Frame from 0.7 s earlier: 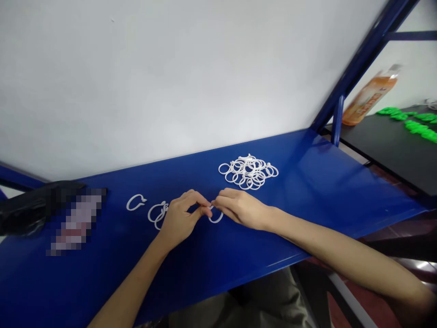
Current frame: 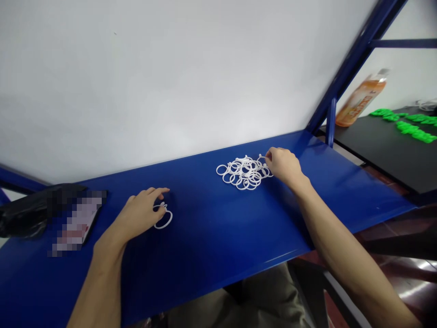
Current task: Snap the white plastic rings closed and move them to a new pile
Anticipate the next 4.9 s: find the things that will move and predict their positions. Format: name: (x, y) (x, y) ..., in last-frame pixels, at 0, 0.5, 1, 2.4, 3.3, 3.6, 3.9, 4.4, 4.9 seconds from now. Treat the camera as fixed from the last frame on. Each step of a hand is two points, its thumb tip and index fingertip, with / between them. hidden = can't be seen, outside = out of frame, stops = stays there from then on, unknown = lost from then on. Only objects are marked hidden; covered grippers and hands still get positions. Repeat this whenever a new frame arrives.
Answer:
white plastic snap ring: (163, 218) (175, 209) (182, 206) (214, 206) (264, 162) hidden hidden hidden hidden
white plastic snap ring: (167, 209) (173, 206) (179, 206) (194, 208) (194, 208) (196, 209) (206, 208) (213, 202) (213, 203)
left hand: (163, 205)/(169, 192) (179, 196)/(179, 197) (184, 198)/(186, 197) (201, 199)/(208, 203) (191, 203)/(195, 198) (198, 200)/(201, 196) (205, 200)/(205, 199) (208, 201)/(205, 201) (207, 202)/(206, 205)
right hand: (269, 158)/(268, 157) (268, 159)/(266, 160) (254, 154)/(253, 151) (215, 201)/(214, 204) (264, 156)/(261, 157) (265, 153)/(263, 153) (253, 149)/(250, 147) (216, 194)/(212, 197) (216, 200)/(210, 200)

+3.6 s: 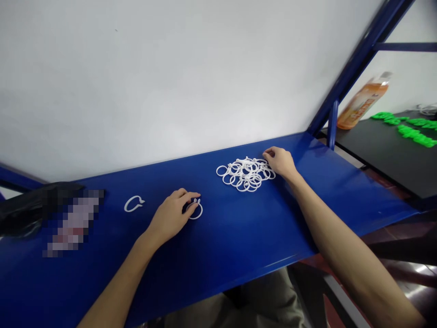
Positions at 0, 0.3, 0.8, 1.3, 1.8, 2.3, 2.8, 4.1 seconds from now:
white plastic snap ring: (195, 210) (206, 209) (213, 204) (212, 205) (214, 209) (214, 213) (233, 164) hidden
white plastic snap ring: (133, 203) (133, 203) (133, 203) (133, 203) (133, 203) (133, 203) hidden (213, 210)
left hand: (197, 201)/(200, 197) (204, 201)/(204, 200) (207, 202)/(204, 203) (207, 203)/(205, 207) (206, 203)/(209, 204) (208, 204)/(210, 208) (138, 201)/(150, 190) (204, 200)/(207, 206)
right hand: (266, 154)/(264, 154) (254, 151)/(251, 148) (216, 196)/(212, 199) (215, 202)/(210, 202) (213, 204)/(218, 207) (213, 205)/(214, 210) (236, 156)/(234, 158) (214, 202)/(208, 207)

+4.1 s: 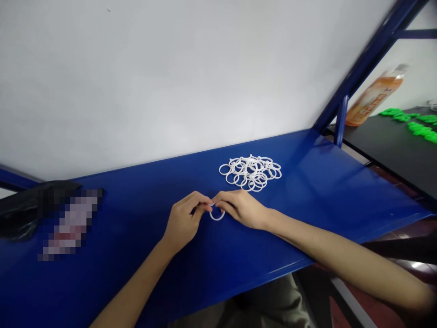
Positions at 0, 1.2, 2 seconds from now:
white plastic snap ring: (217, 211) (250, 152) hidden
left hand: (208, 200)/(211, 207) (204, 196)/(207, 193) (204, 196)/(207, 194)
right hand: (218, 203)/(211, 208) (250, 150)/(247, 151) (238, 172)/(237, 156)

